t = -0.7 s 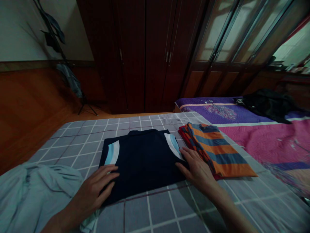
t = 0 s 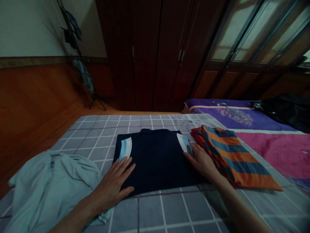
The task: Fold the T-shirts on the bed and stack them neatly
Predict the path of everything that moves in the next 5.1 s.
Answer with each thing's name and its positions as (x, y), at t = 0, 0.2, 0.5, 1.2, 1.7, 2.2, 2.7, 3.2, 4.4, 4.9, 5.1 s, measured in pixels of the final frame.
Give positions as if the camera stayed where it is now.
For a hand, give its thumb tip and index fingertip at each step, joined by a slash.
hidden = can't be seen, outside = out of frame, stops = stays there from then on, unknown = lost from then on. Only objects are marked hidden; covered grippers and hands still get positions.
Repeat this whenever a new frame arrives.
navy blue T-shirt: (154, 161) (154, 161) (155, 159) (155, 158) (131, 158) (131, 162) (130, 167) (137, 163) (135, 166) stops
left hand: (131, 187)/(137, 166) (131, 189)/(136, 166) (153, 214)/(158, 178) (140, 179)/(147, 160) (113, 146)/(116, 144) (117, 156)/(119, 140) (117, 158)/(117, 141) (119, 158)/(117, 140) (119, 159)/(119, 141) (117, 159)/(118, 138) (117, 158)/(117, 137)
right hand: (186, 154)/(188, 144) (198, 165)/(200, 161) (197, 167)/(204, 175) (194, 158)/(194, 157) (114, 177)/(107, 169) (111, 196)/(102, 191) (124, 153)/(127, 144) (149, 129)/(149, 128) (128, 146)/(130, 138) (125, 134)/(125, 135) (122, 133)/(123, 134)

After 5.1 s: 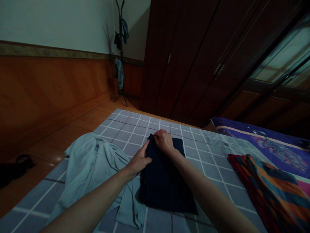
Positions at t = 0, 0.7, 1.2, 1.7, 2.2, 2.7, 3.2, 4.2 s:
navy blue T-shirt: (164, 176) (166, 171) (166, 172) (165, 175) (165, 175) (165, 175) (165, 175) (174, 178)
left hand: (151, 162)/(151, 140) (147, 158)/(149, 143) (147, 158)/(149, 143) (160, 169)/(163, 152) (176, 167)/(178, 152) (183, 161)/(182, 148) (159, 159)/(157, 144) (165, 192)/(154, 178)
right hand: (156, 137)/(155, 137) (153, 225)/(149, 195) (150, 198)/(149, 198) (167, 218)/(169, 187) (176, 195)/(180, 169) (178, 199)/(181, 172) (178, 198)/(181, 171) (200, 189)/(196, 182)

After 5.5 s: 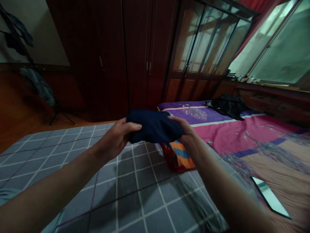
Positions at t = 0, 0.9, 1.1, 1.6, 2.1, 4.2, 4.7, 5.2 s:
navy blue T-shirt: (154, 126) (186, 147) (185, 146) (184, 146) (148, 143) stops
pale gray T-shirt: (10, 197) (10, 197) (10, 197) hidden hidden outside hidden (16, 210)
left hand: (143, 128)/(145, 124) (186, 164)/(183, 165) (184, 164)/(184, 164) (178, 147)/(178, 148) (184, 152)/(176, 137) outside outside (52, 176)/(56, 174)

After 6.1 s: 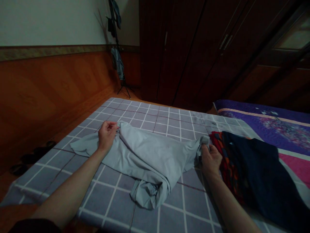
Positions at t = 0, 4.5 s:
pale gray T-shirt: (148, 159) (159, 156)
right hand: (202, 142)/(201, 146) (208, 166)/(206, 164)

